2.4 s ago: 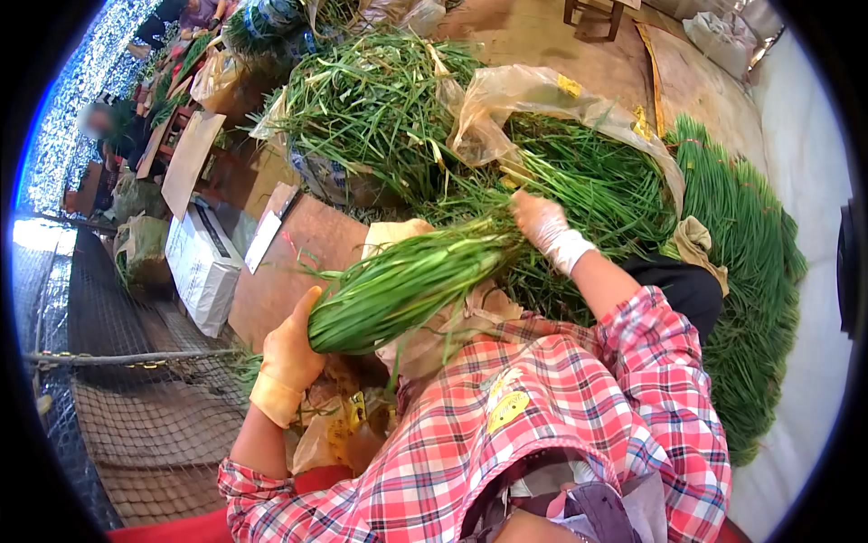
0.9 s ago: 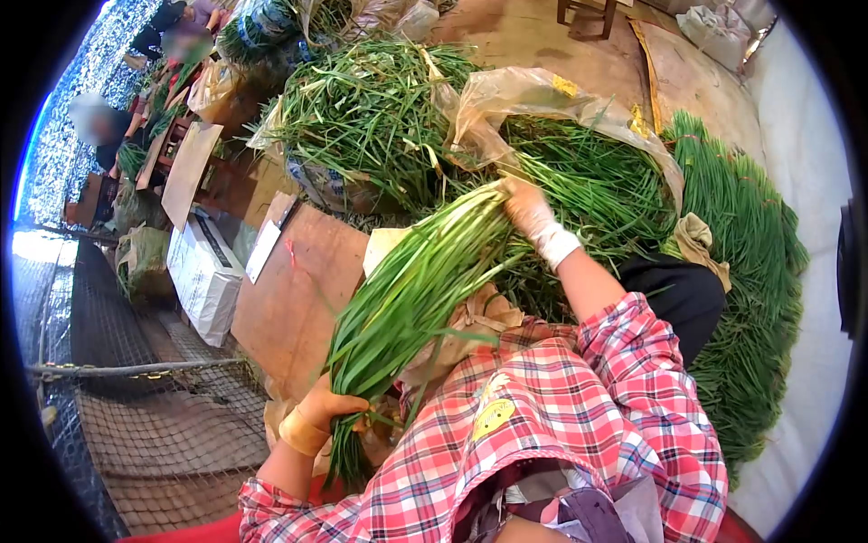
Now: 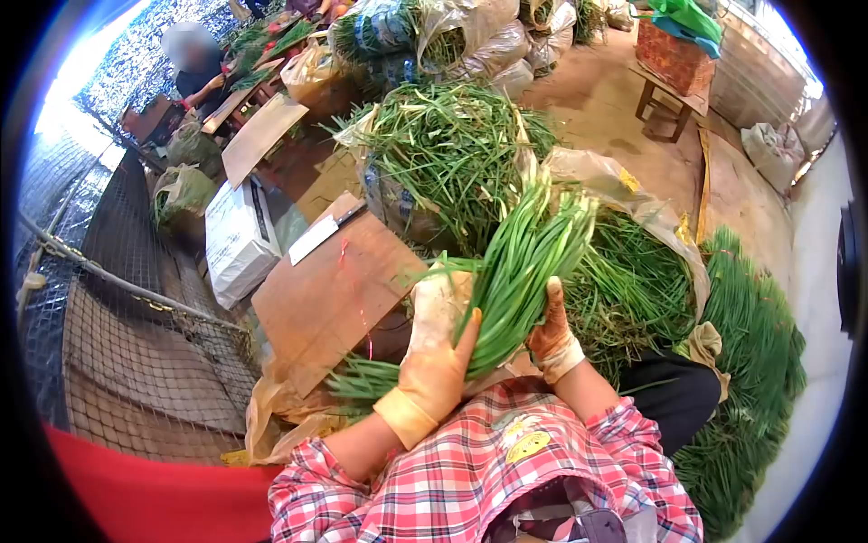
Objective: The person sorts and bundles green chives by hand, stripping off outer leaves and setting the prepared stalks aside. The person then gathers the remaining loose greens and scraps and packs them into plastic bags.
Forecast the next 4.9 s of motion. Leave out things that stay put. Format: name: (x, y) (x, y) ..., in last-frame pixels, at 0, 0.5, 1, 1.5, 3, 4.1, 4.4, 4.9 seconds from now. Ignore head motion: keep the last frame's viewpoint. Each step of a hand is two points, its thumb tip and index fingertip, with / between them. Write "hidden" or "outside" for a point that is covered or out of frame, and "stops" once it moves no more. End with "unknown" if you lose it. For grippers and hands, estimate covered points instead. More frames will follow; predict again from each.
bunch of green chives: (513, 288) (528, 277) (535, 277) (485, 291) (446, 343) (467, 321) (475, 325) (473, 331)
left hand: (465, 373)/(470, 311) (442, 301)/(430, 245) (516, 365)/(518, 329) (422, 358)/(423, 318) (382, 362)/(410, 316) (402, 375)/(401, 317) (394, 381)/(404, 320) (394, 379)/(410, 318)
right hand: (555, 277)/(516, 266) (551, 290)/(508, 276) (569, 303)/(564, 277) (527, 284)/(522, 252) (605, 269)/(605, 267) (574, 261)/(574, 228) (556, 299)/(555, 283) (536, 300)/(539, 304)

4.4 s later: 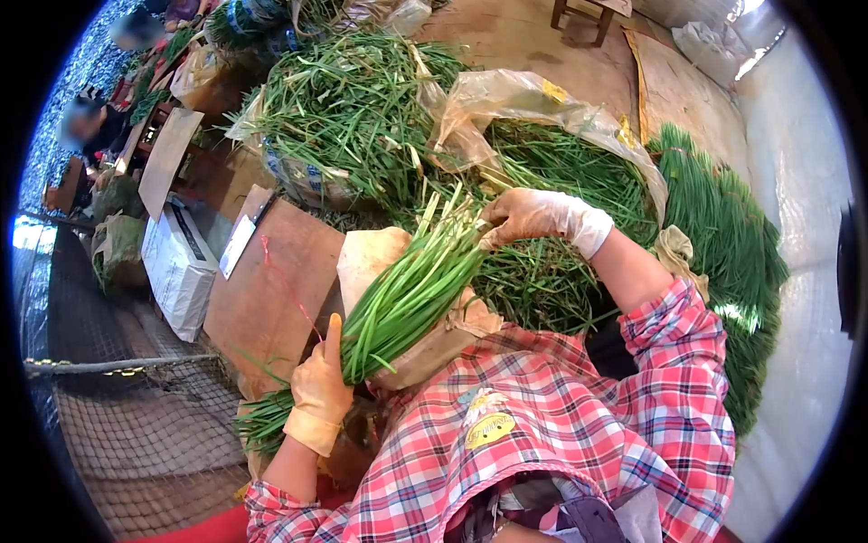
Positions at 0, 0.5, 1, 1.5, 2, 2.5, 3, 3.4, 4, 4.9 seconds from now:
bunch of green chives: (404, 299) (406, 305) (373, 285) (377, 276) (381, 268) (389, 274) (365, 284) (375, 285) (368, 295) (379, 289)
left hand: (344, 379)/(329, 315) (343, 376)/(334, 311) (368, 373)/(355, 334) (385, 369)/(368, 334) (391, 361)/(375, 327) (392, 363)/(364, 326) (381, 374)/(373, 337) (390, 365)/(378, 333) (369, 381)/(363, 337) (375, 372)/(368, 324)
right hand: (489, 247)/(485, 227) (467, 251)/(474, 253) (552, 244)/(546, 225) (396, 254)/(399, 232) (484, 187)/(481, 204) (452, 216)/(455, 226) (542, 237)/(545, 211) (442, 230)/(442, 237) (428, 232)/(428, 236) (383, 271)/(393, 261)

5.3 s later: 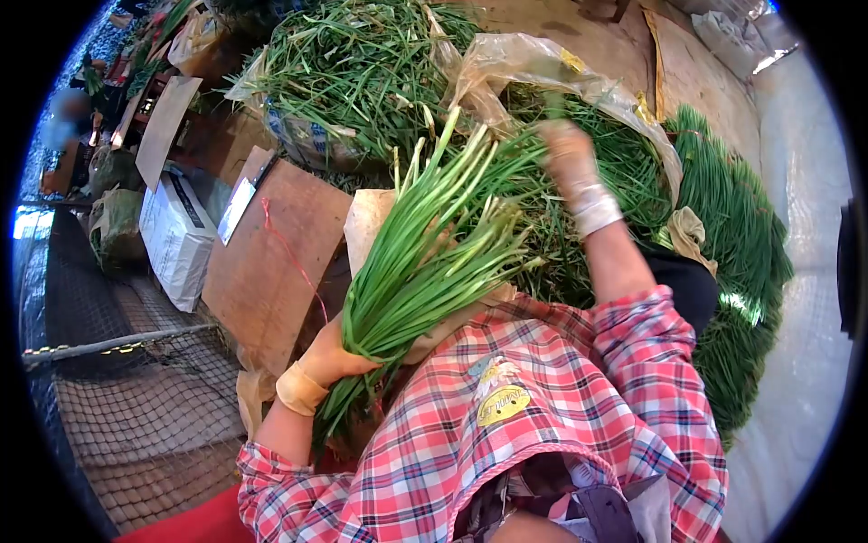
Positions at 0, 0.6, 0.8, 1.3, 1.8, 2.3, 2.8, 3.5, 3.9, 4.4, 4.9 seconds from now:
bunch of green chives: (411, 265) (399, 275) (403, 279) (387, 243) (398, 242) (392, 234) (386, 239) (405, 240) (424, 258) (426, 259) (344, 252)
left hand: (385, 359)/(381, 303) (391, 358)/(376, 310) (389, 366)/(380, 314) (372, 355)/(382, 319) (395, 350)/(398, 310) (397, 340)/(399, 303) (382, 345)/(395, 310) (401, 358)/(403, 323) (415, 359)/(412, 311) (417, 360)/(413, 306) (352, 373)/(366, 347)
right hand: (539, 124)/(537, 128) (426, 255)/(418, 241) (492, 167)/(483, 164) (515, 221)/(515, 241) (501, 178)/(503, 182) (453, 274)/(448, 288) (582, 230)/(591, 220) (502, 212)/(488, 209) (512, 202)/(506, 197) (554, 161)/(549, 161) (582, 231)/(590, 196)

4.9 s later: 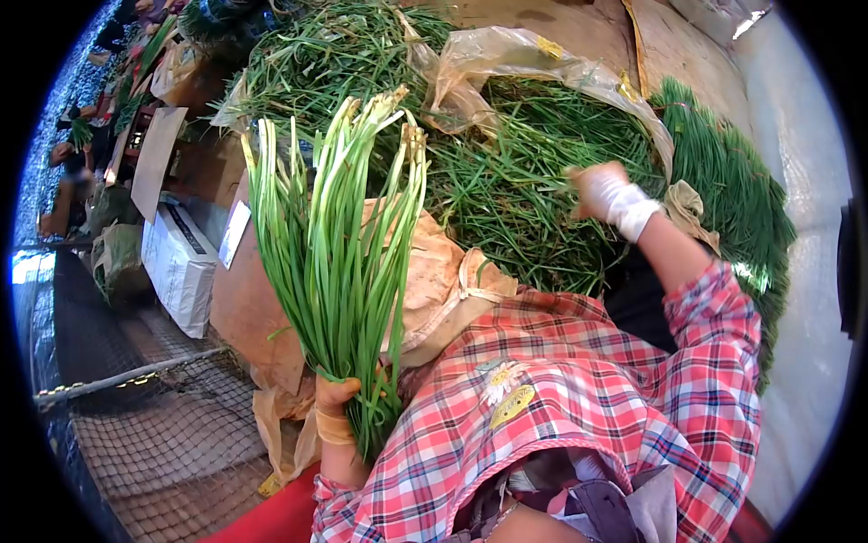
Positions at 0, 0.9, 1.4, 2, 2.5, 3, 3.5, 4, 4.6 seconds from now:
bunch of green chives: (339, 265) (431, 204) (417, 203) (387, 240) (383, 248) (385, 259) (394, 256) (401, 262) (413, 262)
left hand: (359, 382)/(370, 355) (471, 327)/(454, 273) (434, 313)/(419, 271) (384, 342)/(372, 305) (382, 340)/(372, 302) (389, 339)/(382, 310) (385, 343)/(376, 309) (381, 353)/(370, 306) (378, 349)/(364, 299)
right hand: (575, 217)/(580, 181) (462, 218)/(452, 216) (580, 128)/(560, 129) (595, 152)/(596, 151) (495, 174)/(496, 180) (483, 199)/(484, 204) (432, 223)/(414, 181) (522, 155)/(518, 156) (462, 187)/(450, 184)

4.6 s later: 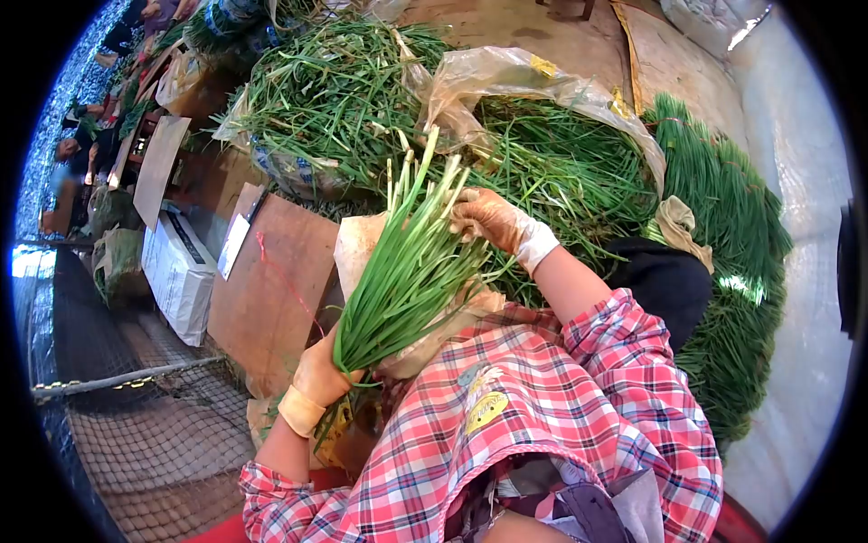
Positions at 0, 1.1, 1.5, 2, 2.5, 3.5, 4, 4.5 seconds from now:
bunch of green chives: (400, 278) (396, 276) (404, 285) (350, 280) (414, 200) (417, 213) (375, 247) (373, 251)
left hand: (366, 360)/(353, 312) (369, 361)/(363, 335) (349, 367)/(347, 324) (325, 378)/(316, 342) (392, 308)/(372, 233) (433, 322)/(427, 285) (364, 338)/(355, 304) (366, 350)/(362, 311)
right hand: (448, 207)/(437, 204) (508, 180)/(508, 146) (472, 248)/(471, 237) (576, 226)/(577, 221) (446, 213)/(403, 217) (503, 180)/(500, 188) (409, 229)/(409, 209) (562, 213)/(569, 208)

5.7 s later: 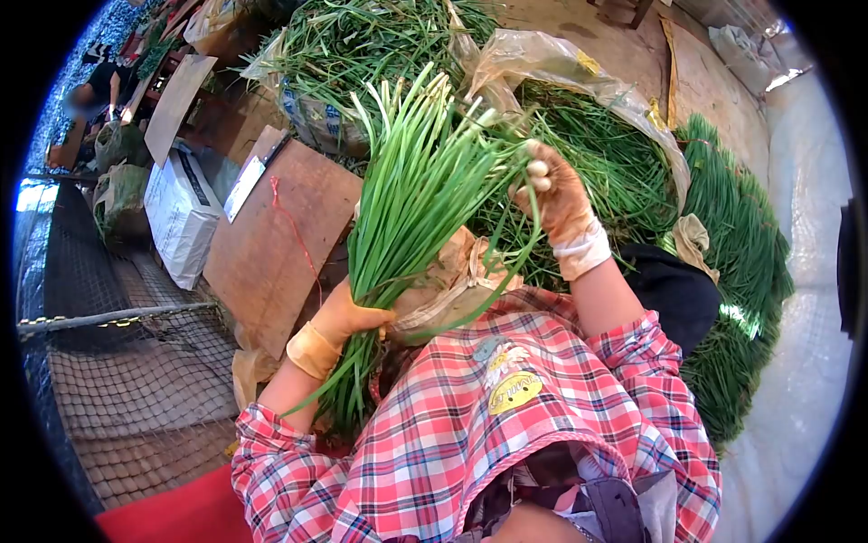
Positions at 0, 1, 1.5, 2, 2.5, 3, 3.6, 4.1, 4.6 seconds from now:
bunch of green chives: (407, 217) (364, 211) (387, 221) (388, 231) (385, 232) (382, 233) (412, 218) (411, 232) (430, 219)
left hand: (396, 314)/(399, 280) (363, 317)/(372, 293) (376, 328)/(384, 307) (362, 331)/(367, 309) (370, 331)/(372, 308) (366, 330)/(370, 306) (375, 313)/(365, 280) (369, 317)/(361, 273) (369, 316)/(358, 271)
right hand: (540, 143)/(528, 147) (553, 270)/(557, 268) (467, 196)/(454, 183) (545, 211)/(547, 191) (433, 207)/(430, 198) (629, 152)/(631, 146) (551, 92)/(539, 80) (417, 219)/(421, 199) (622, 121)/(622, 101)

